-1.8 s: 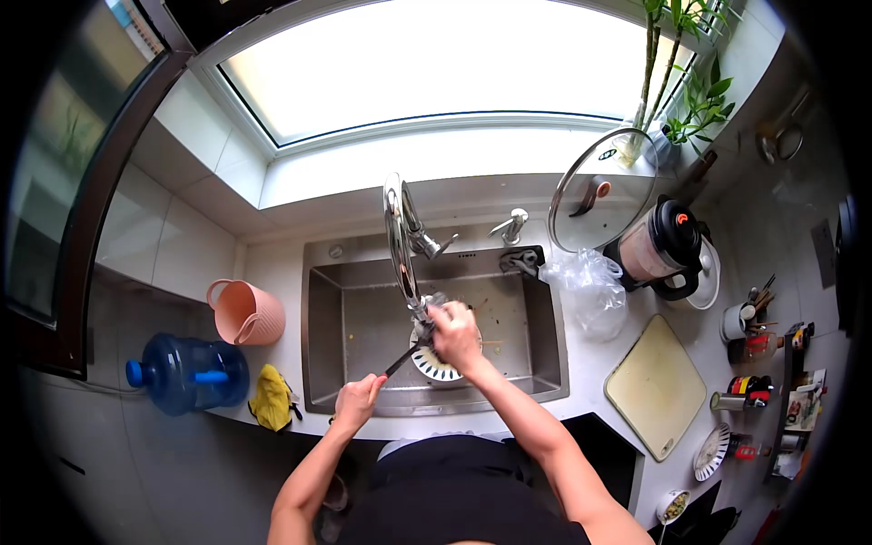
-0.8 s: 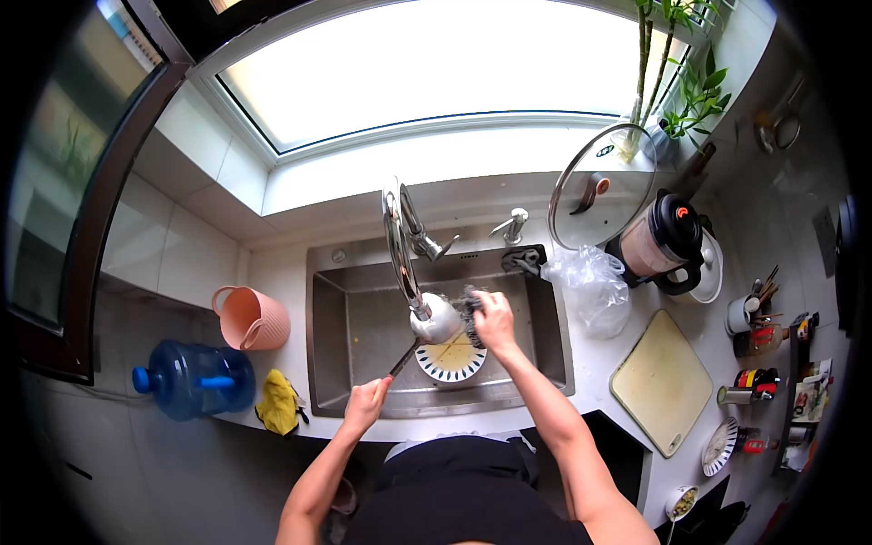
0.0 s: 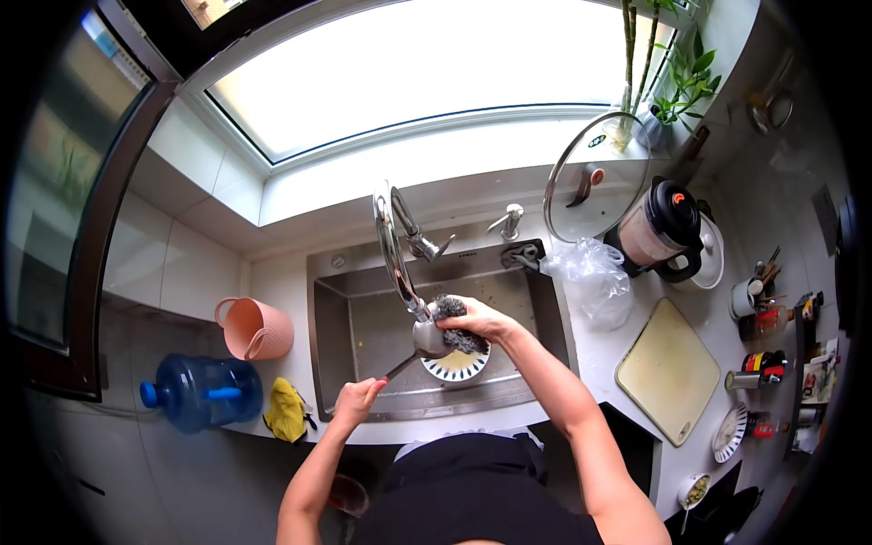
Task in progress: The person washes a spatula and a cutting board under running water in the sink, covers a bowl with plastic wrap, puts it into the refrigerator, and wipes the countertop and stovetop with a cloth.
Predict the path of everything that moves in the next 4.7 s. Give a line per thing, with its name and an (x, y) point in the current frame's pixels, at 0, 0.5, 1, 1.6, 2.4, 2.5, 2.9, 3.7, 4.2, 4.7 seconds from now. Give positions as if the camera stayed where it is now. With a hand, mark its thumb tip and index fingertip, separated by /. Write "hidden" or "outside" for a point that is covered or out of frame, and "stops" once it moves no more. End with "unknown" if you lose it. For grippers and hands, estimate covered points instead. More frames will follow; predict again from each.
metal spatula with wooden handle: (411, 358) (406, 355) (417, 358) (413, 352) (408, 341) (412, 342) (410, 348) (401, 355) (406, 353) (434, 350)
dark gray scrubbing cloth: (458, 324) (461, 322) (442, 319) (450, 311) (454, 316) (460, 310) (471, 310) (466, 325) (458, 328) (492, 333)
left hand: (385, 382)/(374, 394) (397, 364)/(389, 374) (412, 367)/(397, 378) (408, 363)/(393, 379) (399, 351)/(396, 371) (401, 351)/(398, 371) (399, 355)/(392, 374) (393, 361)/(388, 381) (398, 360)/(393, 379) (420, 359)/(423, 364)
right hand: (438, 318)/(434, 316) (450, 294)/(448, 302) (454, 324)/(443, 309) (450, 321)/(442, 308) (455, 330)/(451, 310) (458, 328)/(453, 308) (463, 295)/(458, 281) (456, 300)/(448, 303) (465, 290)/(453, 297) (498, 299)/(490, 307)

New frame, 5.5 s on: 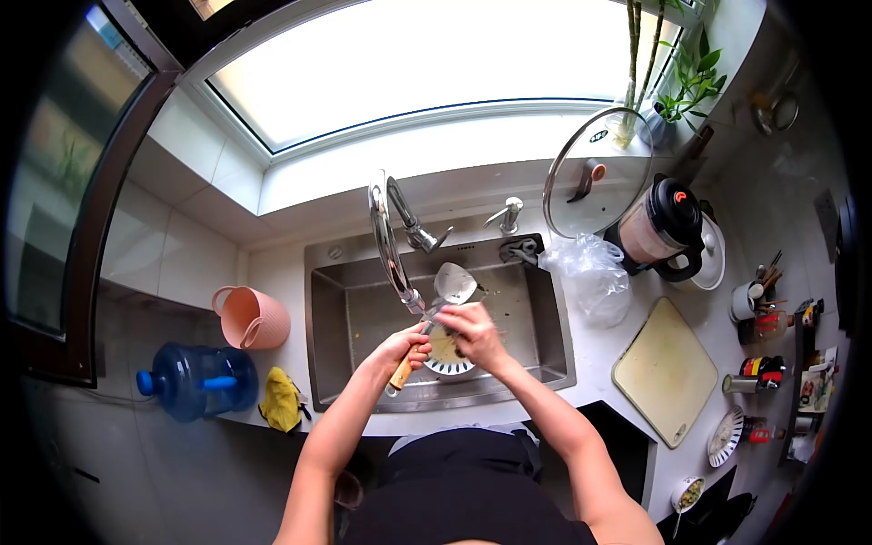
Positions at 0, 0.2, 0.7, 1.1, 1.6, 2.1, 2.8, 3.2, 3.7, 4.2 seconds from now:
metal spatula with wooden handle: (426, 327) (425, 340) (409, 335) (421, 352) (421, 358) (416, 357) (415, 348) (416, 350) (417, 341) (420, 343)
dark gray scrubbing cloth: (451, 324) (477, 326) (467, 313) (482, 322) (462, 316) (454, 311) (475, 333) (481, 339) (469, 326) (474, 298)
left hand: (426, 337)/(432, 325) (425, 357)/(432, 338) (411, 359)/(418, 339) (418, 370)/(429, 357) (421, 381)/(430, 367) (417, 379)/(426, 363) (418, 374)/(425, 358) (419, 373)/(427, 357) (420, 366)/(428, 349) (422, 366)/(429, 350)
right hand: (455, 334)/(443, 318) (441, 335)/(432, 321) (473, 325)/(467, 309) (443, 327)/(432, 315) (438, 324)/(431, 307) (442, 323)/(437, 305) (442, 331)/(435, 312) (447, 329)/(443, 310) (437, 328)/(425, 311) (471, 312)/(461, 293)

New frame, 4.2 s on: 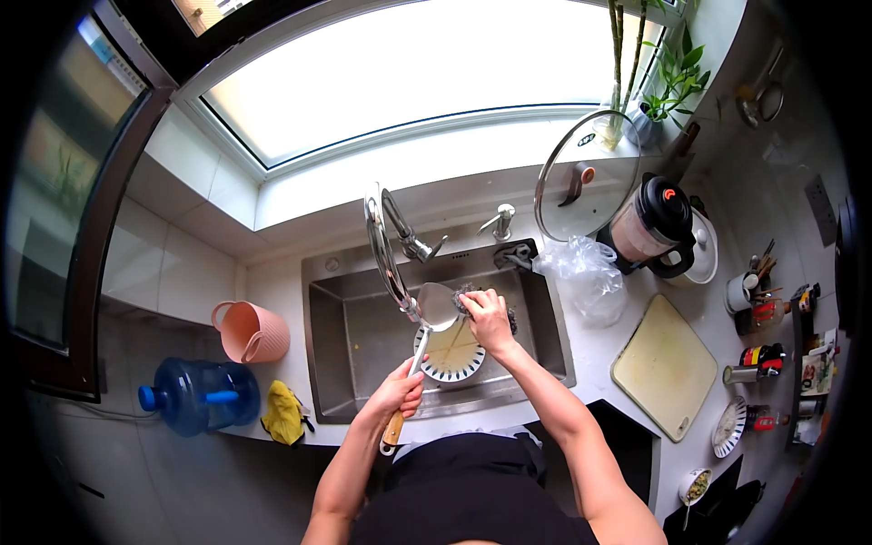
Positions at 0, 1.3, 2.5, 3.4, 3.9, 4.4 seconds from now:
metal spatula with wooden handle: (420, 350) (418, 360) (417, 359) (426, 321) (408, 347) (434, 321)
dark gray scrubbing cloth: (470, 304) (466, 316) (463, 312) (506, 313) (510, 298) (510, 298)
left hand: (422, 373)/(429, 357) (425, 385)/(428, 363) (422, 382)/(427, 362) (430, 314)/(439, 319) (407, 353)/(418, 350) (432, 318)/(438, 320)
right hand: (468, 318)/(457, 300) (454, 325)/(447, 309) (452, 320)/(447, 303) (507, 324)/(503, 305) (418, 328)/(414, 332) (452, 307)/(443, 303)

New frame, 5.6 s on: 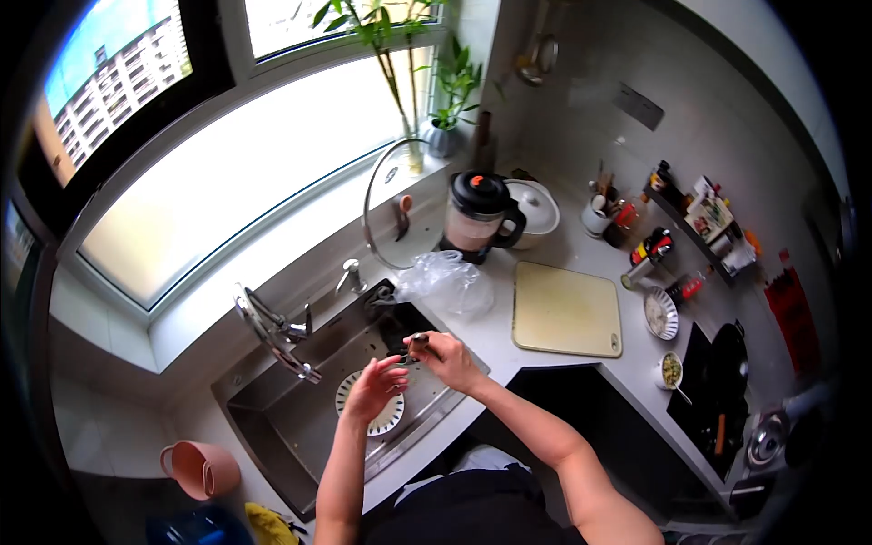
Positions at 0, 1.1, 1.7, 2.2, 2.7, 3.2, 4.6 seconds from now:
metal spatula with wooden handle: (421, 345) (586, 75) (542, 49) stops
pale yellow cutting board: (567, 311) (567, 311) (567, 311) (564, 314) (565, 327) (442, 351) (371, 363)
chrome gooseneck faucet: (262, 331) (262, 331) (262, 331) (262, 331) (262, 331) (265, 336) (278, 294)
left hand: (378, 364)/(398, 367) (589, 171)/(582, 169) (569, 189)/(563, 188) (514, 319)/(504, 316) (512, 349)/(510, 344) (319, 383)/(304, 376) (321, 344)/(308, 330)
right hand: (415, 355)/(410, 342) (585, 41)/(581, 42) (575, 65)/(572, 61) (612, 329)/(619, 322) (628, 333)/(622, 334) (514, 339)/(504, 341) (418, 345)/(415, 349)

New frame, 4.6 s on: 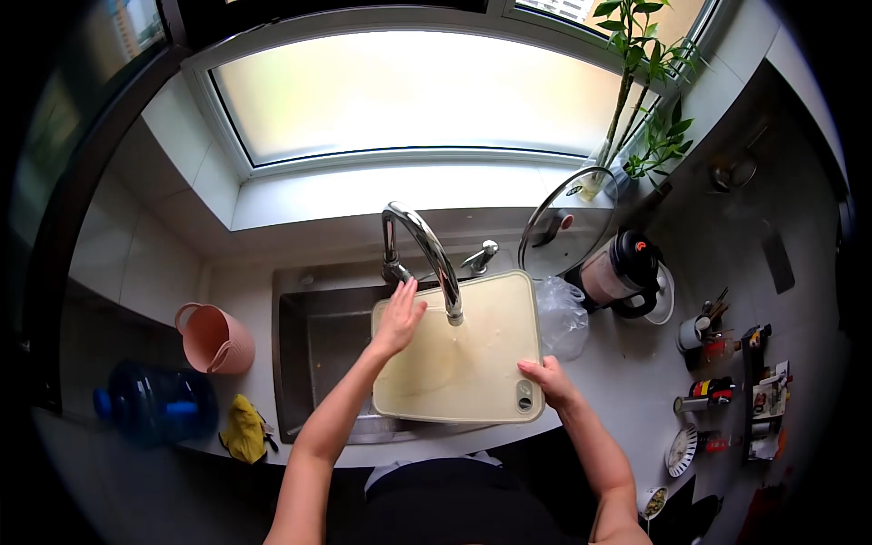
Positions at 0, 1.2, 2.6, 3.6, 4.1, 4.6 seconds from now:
pale yellow cutting board: (458, 349) (442, 353) (443, 362) (502, 354) (510, 360) (485, 374)
left hand: (426, 305)/(418, 282) (418, 334)/(390, 328) (419, 312)/(393, 309) (419, 290)/(420, 278) (377, 345)/(372, 338) (530, 431)/(528, 388)
right hand: (519, 363)/(510, 363) (497, 351)/(490, 357) (490, 369)/(484, 373) (545, 373)/(542, 377) (552, 374)/(543, 377) (542, 379)/(532, 376)

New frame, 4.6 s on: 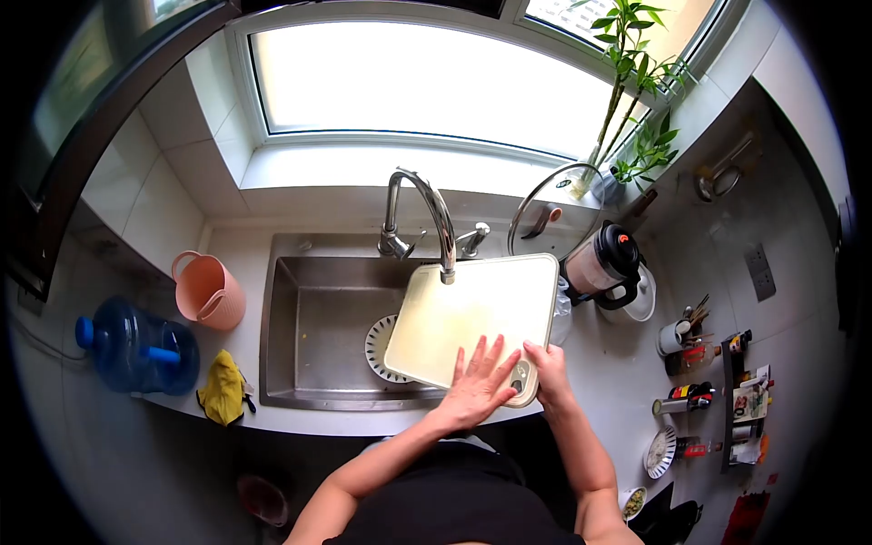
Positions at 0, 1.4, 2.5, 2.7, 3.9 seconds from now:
pale yellow cutting board: (474, 327) (462, 346) (711, 334) (710, 286) (687, 266)
left hand: (514, 393)/(513, 351) (513, 368)/(514, 325) (593, 348)/(584, 335) (602, 339)/(592, 328) (554, 346)/(544, 339)
right hand: (527, 343)/(517, 342) (521, 383)/(509, 382) (736, 358)/(730, 364) (735, 297)/(734, 303) (690, 304)/(690, 297)

